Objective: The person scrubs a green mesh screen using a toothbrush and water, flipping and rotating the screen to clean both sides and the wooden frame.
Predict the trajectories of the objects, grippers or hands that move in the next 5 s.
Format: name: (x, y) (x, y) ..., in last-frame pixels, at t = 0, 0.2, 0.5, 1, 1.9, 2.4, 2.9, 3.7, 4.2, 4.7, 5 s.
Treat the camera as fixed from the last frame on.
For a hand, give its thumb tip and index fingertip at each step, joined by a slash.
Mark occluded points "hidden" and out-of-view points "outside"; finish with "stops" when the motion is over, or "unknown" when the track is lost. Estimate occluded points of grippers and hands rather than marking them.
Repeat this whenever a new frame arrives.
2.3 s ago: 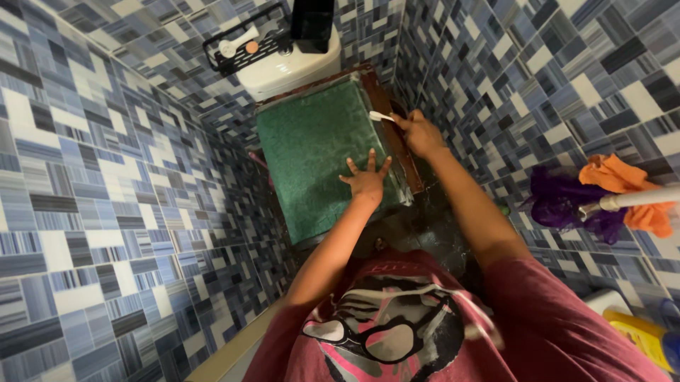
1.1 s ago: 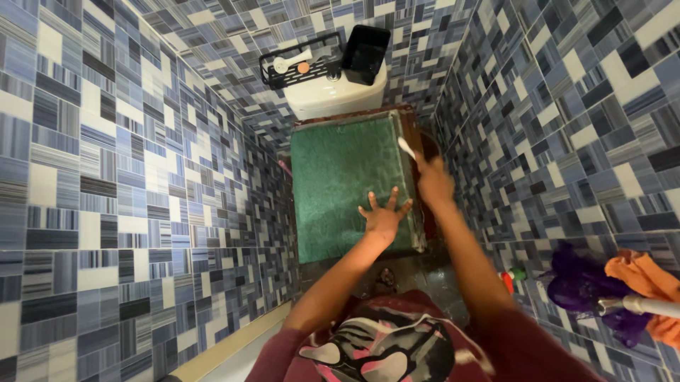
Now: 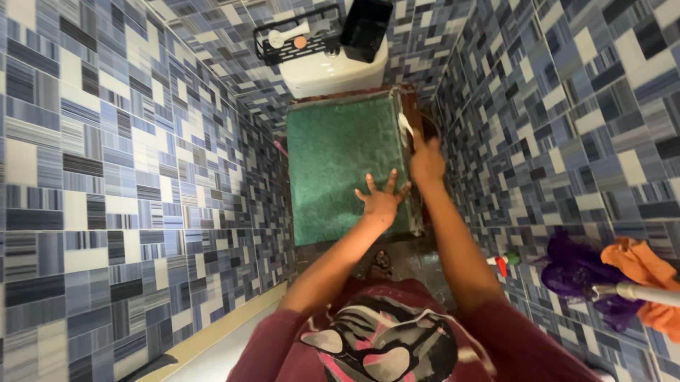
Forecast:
green mat with grey border: (348, 168) (349, 171) (353, 170) (358, 180) (362, 182) (359, 188) (357, 194) (355, 191) (344, 191) (313, 189) (286, 183)
white and green toothbrush: (410, 132) (406, 105) (418, 134) (431, 188) (444, 226) (441, 214) (450, 244) (457, 261) (464, 256) (477, 258) (479, 254)
left hand: (385, 210)/(410, 185) (388, 206)/(410, 186) (389, 206)/(407, 186) (388, 233)/(388, 194) (386, 228)/(394, 202) (392, 269)/(395, 210) (395, 277)/(396, 216) (391, 270)/(396, 245) (369, 239)/(372, 230) (307, 230)/(308, 223) (268, 196)/(267, 188)
right hand: (419, 149)/(416, 130) (416, 119)/(412, 102) (429, 153)/(424, 135) (441, 209)/(437, 190) (451, 248)/(448, 229) (447, 234)/(447, 217) (454, 265)/(456, 246) (457, 281)/(462, 262) (462, 277)/(471, 258) (472, 278)/(481, 259) (473, 276)/(483, 258)

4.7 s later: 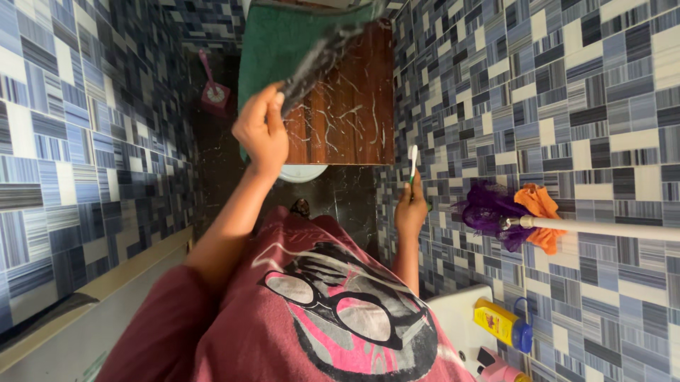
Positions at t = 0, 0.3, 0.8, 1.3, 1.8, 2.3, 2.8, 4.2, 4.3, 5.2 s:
green mat with grey border: (292, 45) (270, 19) (287, 38) (308, 59) (308, 61) (311, 62) stops
white and green toothbrush: (413, 168) (415, 165) (415, 168) (408, 162) (393, 144) (383, 145) (346, 146) (360, 146) (361, 148) (369, 143)
left hand: (277, 93)/(279, 86) (246, 31)/(245, 19) (328, 54)/(345, 45) (345, 132)/(353, 123) (343, 140)/(347, 131) (326, 135)/(335, 108) (316, 136)/(305, 83) stops
right hand: (407, 185)/(416, 169) (408, 183)/(418, 169) (408, 184)/(417, 170) (403, 178)/(413, 164) (388, 161)/(397, 145) (384, 164)/(389, 147) (355, 166)/(353, 147) (366, 169)/(369, 147) (366, 169)/(370, 149) (371, 165)/(376, 145)

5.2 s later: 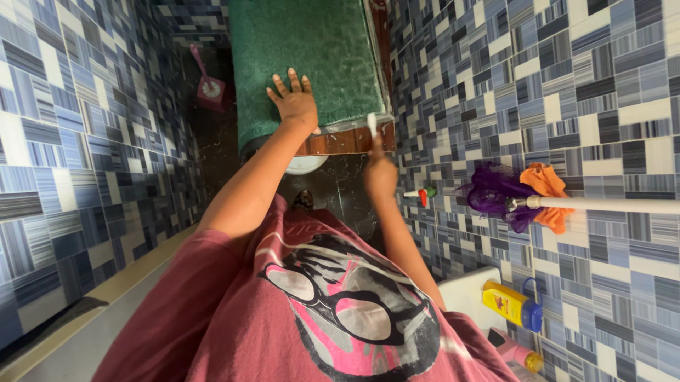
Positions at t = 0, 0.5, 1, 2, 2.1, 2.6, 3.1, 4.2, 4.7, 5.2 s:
green mat with grey border: (308, 56) (307, 55) (306, 56) (302, 44) (302, 40) (307, 43) (310, 49) (309, 75) stops
white and green toothbrush: (374, 133) (386, 127) (382, 86) (374, 25) (375, 29) (393, 119) (356, 138) (297, 164) stops
left hand: (318, 133)/(303, 74) (318, 132)/(303, 74) (317, 132)/(304, 74) (315, 129)/(304, 72) (316, 127)/(304, 71) (319, 128)/(305, 71) (317, 124)/(306, 85) (273, 154)/(237, 133) stops
right hand: (377, 155)/(381, 135) (383, 149)/(391, 129) (385, 107)/(388, 85) (381, 42)/(378, 21) (382, 48)/(379, 28) (393, 140)/(395, 121) (361, 160)/(363, 138) (302, 185)/(306, 161) (295, 186)/(297, 161) (301, 188)/(302, 163)

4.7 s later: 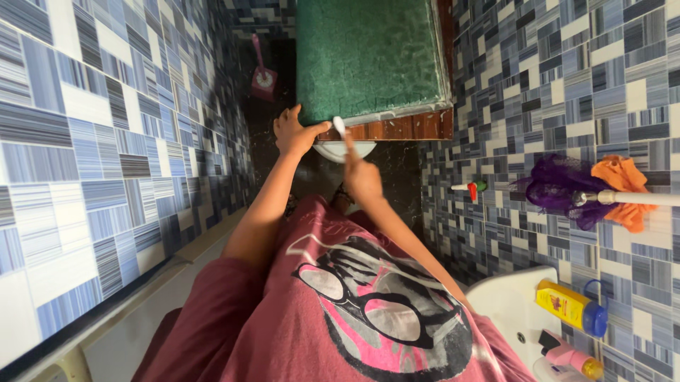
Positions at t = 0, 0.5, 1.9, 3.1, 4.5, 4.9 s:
white and green toothbrush: (344, 136) (348, 138) (417, 120) (417, 119) (389, 121) (381, 122)
right hand: (348, 157)/(352, 132) (354, 160)/(357, 134) (410, 142)/(418, 119) (414, 139)/(419, 121) (394, 138)/(399, 118) (381, 144)/(384, 127)

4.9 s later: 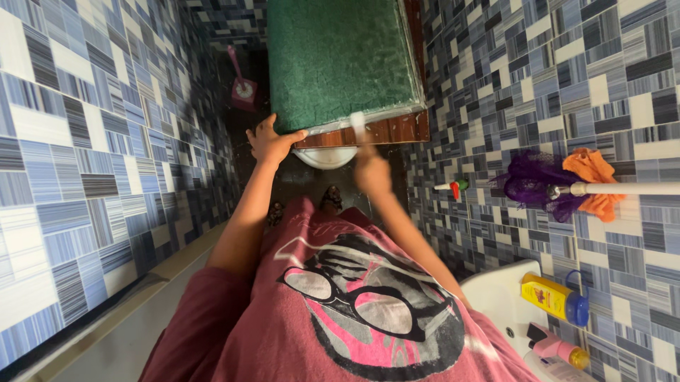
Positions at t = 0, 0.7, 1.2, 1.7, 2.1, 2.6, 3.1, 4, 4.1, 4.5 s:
white and green toothbrush: (360, 132) (357, 134) (421, 118) (427, 114) (383, 128) (331, 138) (325, 145) (385, 128) (368, 130) (382, 129)
right hand: (362, 154)/(364, 137) (364, 155)/(366, 141) (414, 134)/(418, 120) (422, 123)/(427, 108) (386, 144)/(392, 126) (340, 159)/(342, 140) (337, 163)/(341, 141) (377, 147)/(384, 124) (365, 152)/(370, 129) (379, 147)/(384, 125)

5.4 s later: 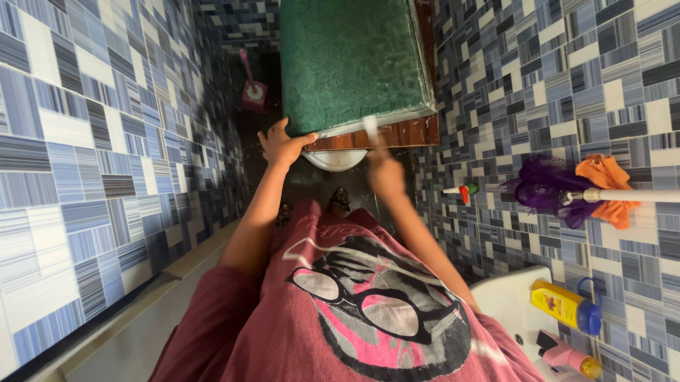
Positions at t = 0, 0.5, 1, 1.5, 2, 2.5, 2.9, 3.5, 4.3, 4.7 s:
white and green toothbrush: (374, 135) (416, 124) (427, 124) (391, 130) (366, 142) (385, 133) (421, 122) (400, 126) (396, 133) (383, 130)
right hand: (375, 156)/(379, 135) (407, 141)/(411, 129) (417, 138)/(422, 126) (393, 145)/(392, 135) (375, 160)/(377, 140) (391, 151)/(397, 132) (415, 137)/(421, 122) (398, 145)/(404, 125) (398, 151)/(403, 130) (384, 151)/(387, 138)

